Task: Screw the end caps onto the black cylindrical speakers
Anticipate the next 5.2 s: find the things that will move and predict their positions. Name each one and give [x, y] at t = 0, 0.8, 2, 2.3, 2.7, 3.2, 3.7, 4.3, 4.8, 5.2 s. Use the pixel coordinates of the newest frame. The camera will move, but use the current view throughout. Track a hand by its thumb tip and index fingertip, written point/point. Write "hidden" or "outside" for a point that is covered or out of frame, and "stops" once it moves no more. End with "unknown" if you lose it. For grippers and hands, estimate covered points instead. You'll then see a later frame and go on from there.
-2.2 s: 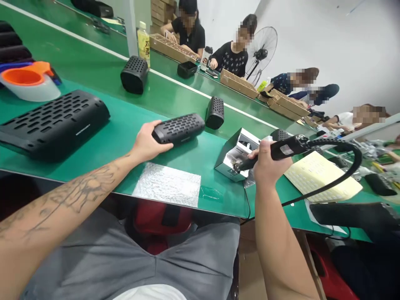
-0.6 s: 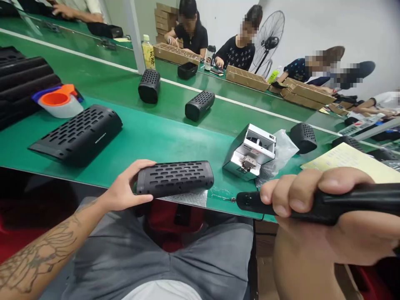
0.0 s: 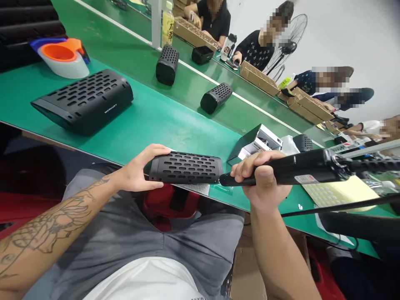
black electric screwdriver: [284, 170] [296, 164] [252, 159] [247, 156] [243, 149] [247, 157] [305, 145] [314, 168] [206, 147] [204, 146]
black cylindrical speaker: [186, 168] [188, 169] [186, 168] [185, 168] [184, 168] [185, 168] [192, 166] [190, 167] [174, 168] [174, 168]
left hand: [165, 182]/[172, 152] [166, 181]/[174, 151] [173, 181]/[175, 149] [174, 181]/[176, 150] [173, 182]/[176, 150] [173, 182]/[175, 150] [173, 180]/[173, 150] [175, 181]/[174, 149] [178, 184]/[176, 150] [178, 184]/[178, 151]
right hand: [258, 164]/[256, 165] [290, 152]/[276, 159] [225, 152]/[227, 153] [212, 152]/[223, 153] [199, 158]/[214, 157] [198, 164]/[213, 169] [294, 126]/[291, 139] [318, 149]/[289, 156] [164, 146]/[187, 146] [152, 158]/[178, 153]

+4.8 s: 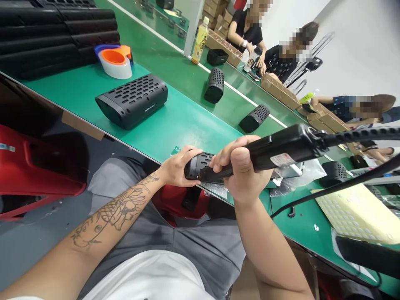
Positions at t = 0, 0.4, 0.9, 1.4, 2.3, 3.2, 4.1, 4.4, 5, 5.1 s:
black electric screwdriver: [266, 153] [258, 152] [330, 165] [331, 165] [324, 176] [321, 175] [356, 187] [307, 166] [286, 160] [287, 160]
black cylindrical speaker: [206, 167] [204, 168] [210, 167] [213, 170] [211, 166] stops
left hand: [199, 183]/[203, 151] [199, 183]/[204, 153] [202, 191]/[193, 162] [211, 195]/[234, 190] [213, 179]/[224, 153] [214, 179]/[224, 154] [209, 178]/[225, 155] [210, 178]/[223, 157] [211, 179]/[219, 164] [210, 179]/[219, 163]
right hand: [234, 148]/[235, 150] [214, 156]/[223, 155] [302, 153]/[278, 152] [325, 146]/[314, 158] [303, 163]/[290, 168] [303, 163]/[289, 172] [352, 167]/[323, 175] [278, 152]/[271, 157] [250, 155]/[253, 158] [246, 156]/[249, 159]

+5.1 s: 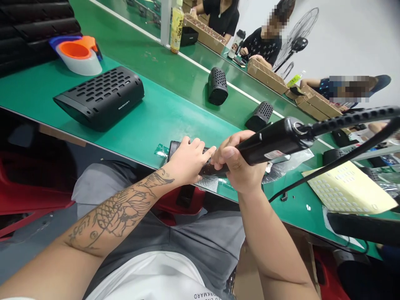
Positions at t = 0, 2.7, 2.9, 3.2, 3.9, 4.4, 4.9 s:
black electric screwdriver: [262, 146] [318, 135] [312, 146] [313, 156] [341, 157] [341, 190] [396, 216]
black cylindrical speaker: [200, 158] [199, 162] [201, 161] [195, 119] [208, 84] stops
black cylindrical speaker: [217, 86] [217, 86] [217, 86] [217, 86] [248, 87] [257, 93] [253, 171]
left hand: [199, 174]/[207, 157] [182, 171]/[187, 147] [178, 176]/[181, 147] [181, 136]/[172, 110] [239, 109]/[223, 91] [223, 113]/[212, 98] [170, 174]/[175, 143]
right hand: [218, 146]/[228, 149] [296, 116]/[294, 130] [301, 127]/[300, 139] [304, 138]/[299, 149] [335, 147]/[322, 152] [325, 171]/[317, 175] [361, 193]/[339, 189]

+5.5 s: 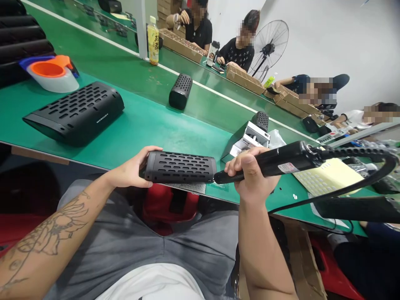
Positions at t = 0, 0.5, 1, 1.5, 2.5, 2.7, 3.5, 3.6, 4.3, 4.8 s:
black electric screwdriver: [266, 164] [267, 174] [257, 151] [252, 160] [288, 146] [282, 160] [231, 151] [228, 152] [283, 140] [287, 148]
left hand: [156, 185]/[162, 150] [154, 185]/[162, 150] [156, 186]/[162, 151] [157, 186]/[162, 151] [167, 185]/[167, 152] stops
right hand: [243, 152]/[245, 160] [237, 162]/[243, 168] [234, 144]/[240, 156] [222, 160]/[235, 167] [281, 130]/[275, 141] [276, 147]/[258, 149] [196, 156]/[207, 155] [195, 157]/[207, 155] [274, 122]/[275, 133] [286, 127]/[265, 139]

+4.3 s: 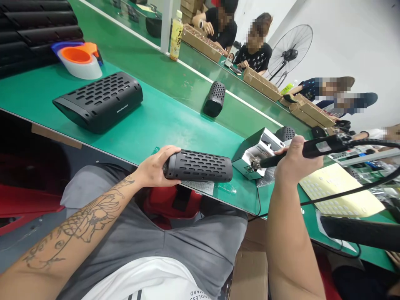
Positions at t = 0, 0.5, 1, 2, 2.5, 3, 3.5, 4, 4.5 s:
black electric screwdriver: [303, 152] [324, 164] [223, 144] [306, 138] [302, 152] [317, 171] [275, 161] [273, 161] [304, 152]
black cylindrical speaker: [199, 167] [198, 166] [189, 166] [195, 169] [194, 174] [190, 160] [191, 161] [190, 160] [195, 162]
left hand: [177, 180]/[181, 150] [177, 179]/[180, 150] [180, 181]/[183, 150] [184, 196]/[174, 169] [202, 202]/[223, 192] [203, 179]/[213, 153] [203, 179]/[214, 153] [204, 179]/[213, 153] [212, 163]/[211, 146]
right hand: [296, 132]/[295, 144] [328, 141]/[295, 150] [182, 145]/[196, 142] [274, 121]/[260, 129] [295, 134]/[289, 146] [300, 155]/[284, 162] [249, 153]/[250, 159] [245, 158]/[245, 160] [296, 134]/[291, 146]

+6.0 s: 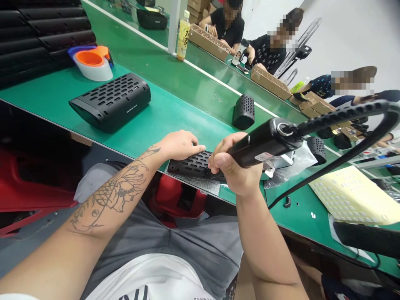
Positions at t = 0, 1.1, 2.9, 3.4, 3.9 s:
black electric screwdriver: [256, 148] [314, 156] [236, 138] [322, 156] [333, 168]
black cylindrical speaker: [197, 164] [204, 165] hidden [203, 162] [220, 97]
right hand: [209, 154]/[220, 159] [306, 136]/[299, 149] [199, 142]/[207, 144] [313, 139]/[308, 149] [313, 155]/[305, 161]

